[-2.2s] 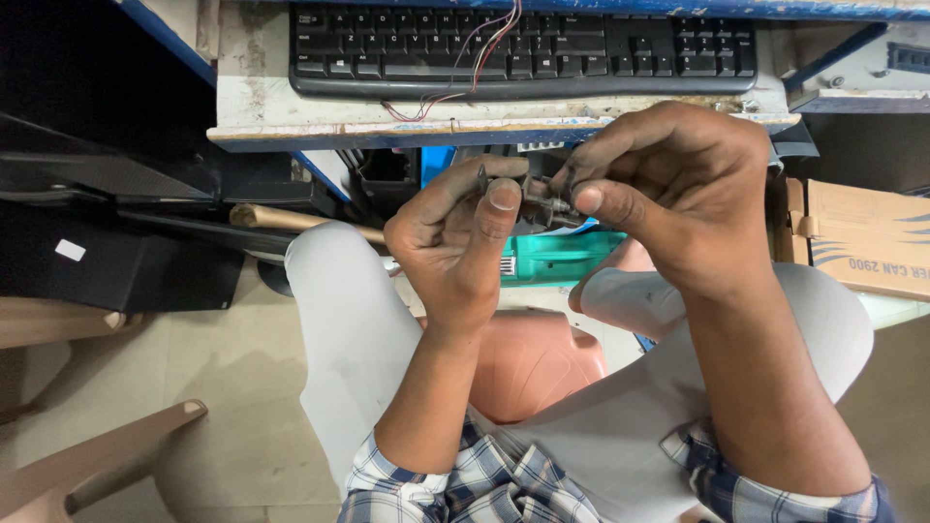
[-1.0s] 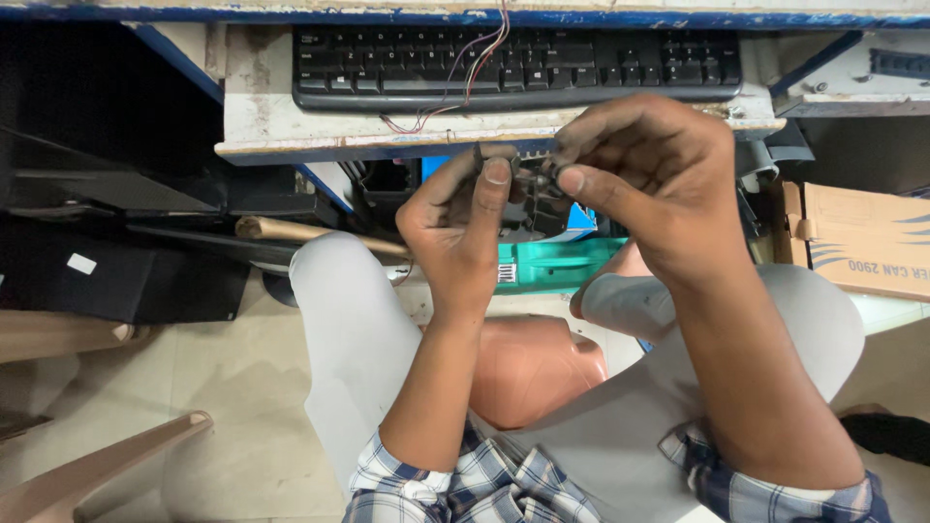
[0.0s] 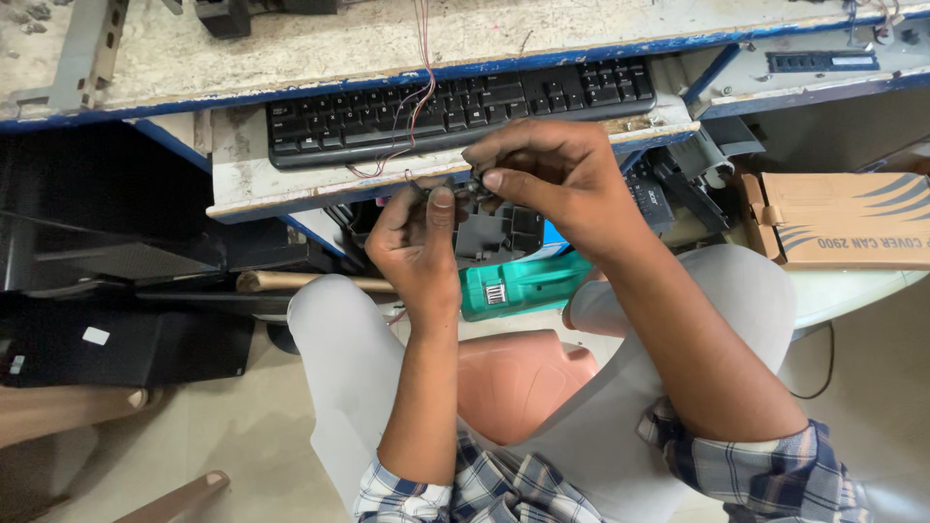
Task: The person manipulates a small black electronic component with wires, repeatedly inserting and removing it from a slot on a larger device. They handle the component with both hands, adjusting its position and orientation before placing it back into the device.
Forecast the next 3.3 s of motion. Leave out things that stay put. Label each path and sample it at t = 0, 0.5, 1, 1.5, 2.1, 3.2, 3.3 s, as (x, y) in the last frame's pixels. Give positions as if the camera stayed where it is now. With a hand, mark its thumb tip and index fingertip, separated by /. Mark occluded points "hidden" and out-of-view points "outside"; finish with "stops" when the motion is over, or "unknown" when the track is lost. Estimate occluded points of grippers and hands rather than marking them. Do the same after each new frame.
black plastic lever component: (456, 193) (458, 196) (443, 188) (451, 191) (442, 186) outside outside
small black plastic pin piece: (482, 179) (481, 182) (479, 180) (476, 180) (477, 180) outside outside
left hand: (443, 193)/(443, 184) (445, 193)/(446, 184) (450, 189)/(444, 178) (468, 194)/(456, 176) (458, 196)/(442, 177) outside outside
right hand: (494, 180)/(478, 155) (495, 184)/(478, 152) (491, 211)/(475, 154) (488, 199)/(490, 153) (491, 180)/(494, 160) outside outside

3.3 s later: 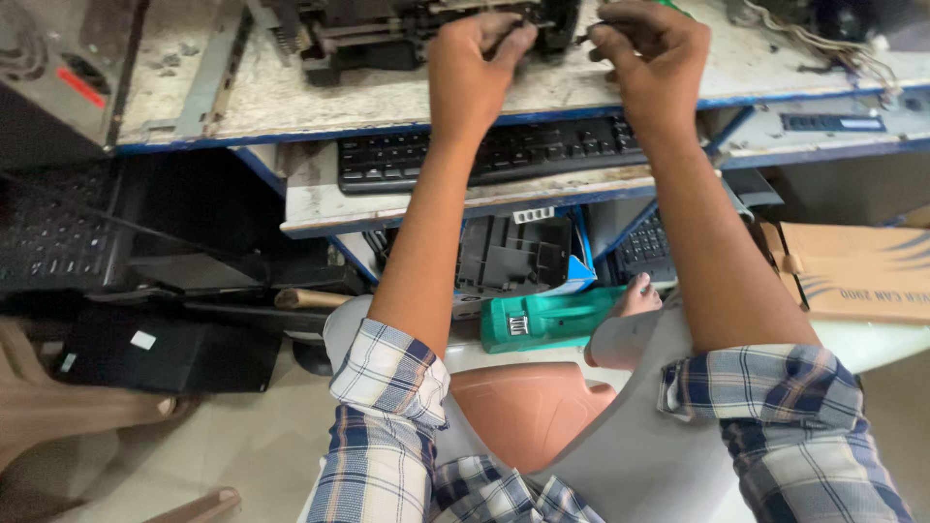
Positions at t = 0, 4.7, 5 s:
left hand: (533, 29)/(526, 20) (515, 57)/(500, 60) unknown

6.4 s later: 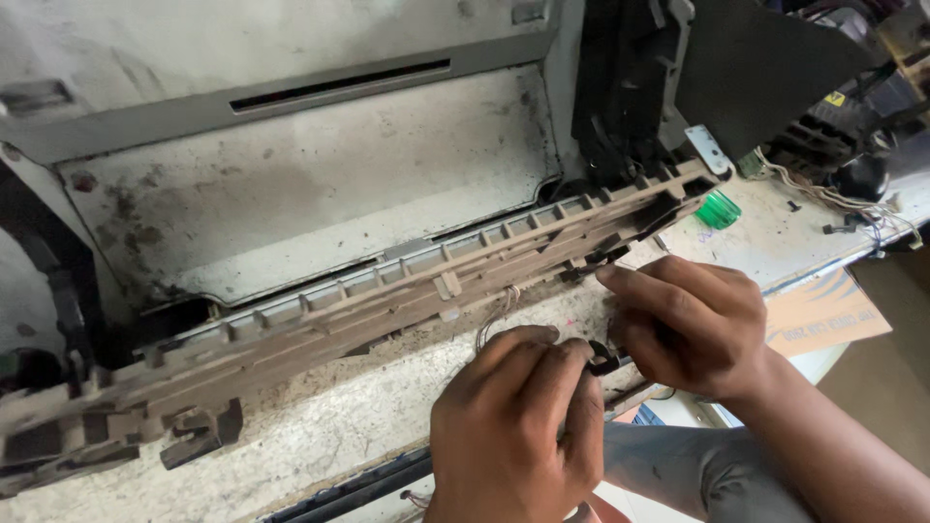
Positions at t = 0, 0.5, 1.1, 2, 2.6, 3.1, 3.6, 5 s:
black plastic lever component: (599, 360) (547, 330) (550, 292) (519, 293) (517, 311) (522, 322) stops
left hand: (584, 374)/(578, 342) (557, 330)/(544, 313) (594, 286)/(567, 268) (567, 283)/(550, 273) (570, 298)/(546, 286) (574, 306)/(547, 294) (571, 306)/(548, 297) (574, 309)/(547, 282)
right hand: (626, 304)/(609, 264) (591, 272)/(577, 237) (648, 264)/(644, 250) (633, 255)/(642, 239) (600, 245)/(616, 243) (603, 239)/(617, 229) (587, 232)/(579, 210) (619, 246)/(602, 244)

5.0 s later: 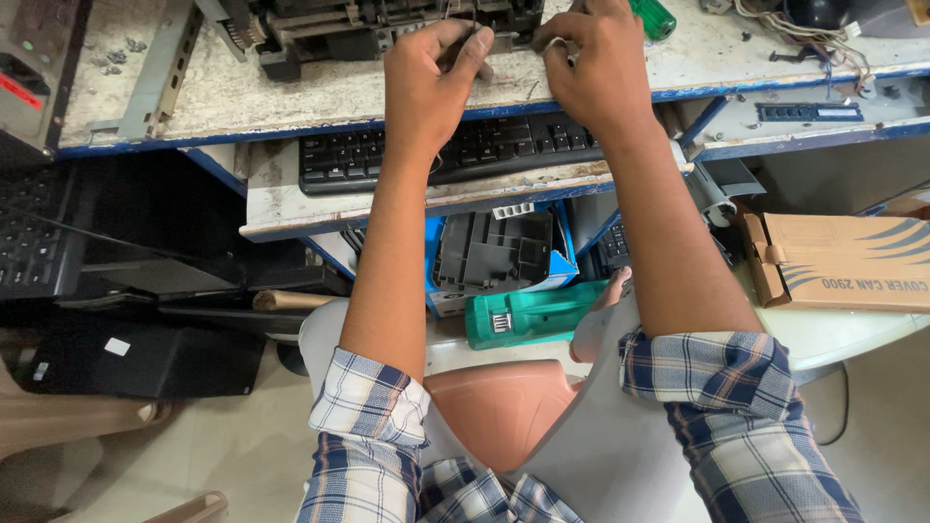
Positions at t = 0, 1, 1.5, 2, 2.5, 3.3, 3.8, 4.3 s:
small black plastic pin piece: hidden (574, 66) (558, 54) (540, 42) (521, 29) (515, 37) (514, 38) (524, 33)
right hand: (561, 51)/(546, 42) (594, 39)/(567, 24) (557, 53)/(569, 28) unknown

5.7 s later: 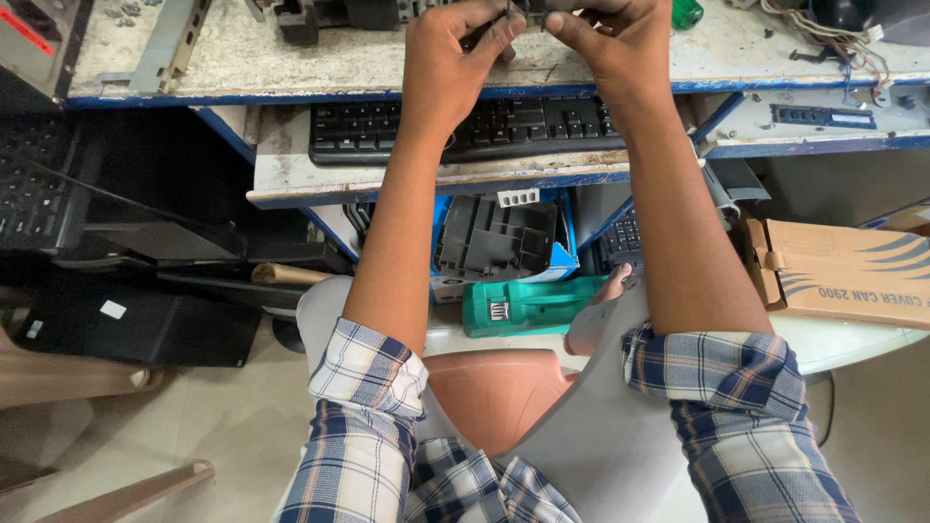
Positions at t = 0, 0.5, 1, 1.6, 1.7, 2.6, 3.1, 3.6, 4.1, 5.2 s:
right hand: (549, 20)/(559, 8) (546, 22)/(562, 10) (550, 23)/(557, 11) (547, 20)/(556, 9) (546, 20)/(554, 11) (559, 16)/(572, 6) (559, 21)/(571, 2) (553, 30)/(568, 10) (552, 34)/(564, 13) (559, 38)/(574, 8)

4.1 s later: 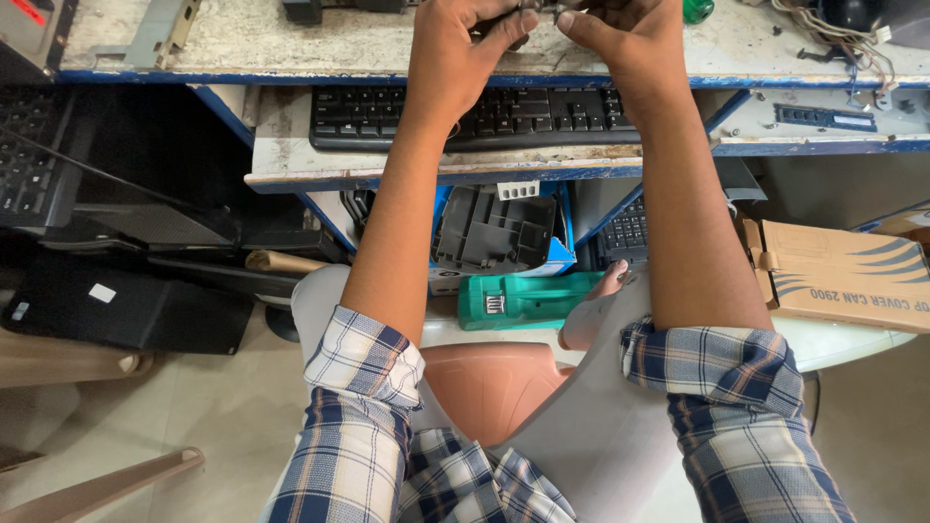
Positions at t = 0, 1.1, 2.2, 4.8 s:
right hand: (565, 23)/(579, 2) (572, 28)/outside (572, 27)/outside outside/(603, 19)

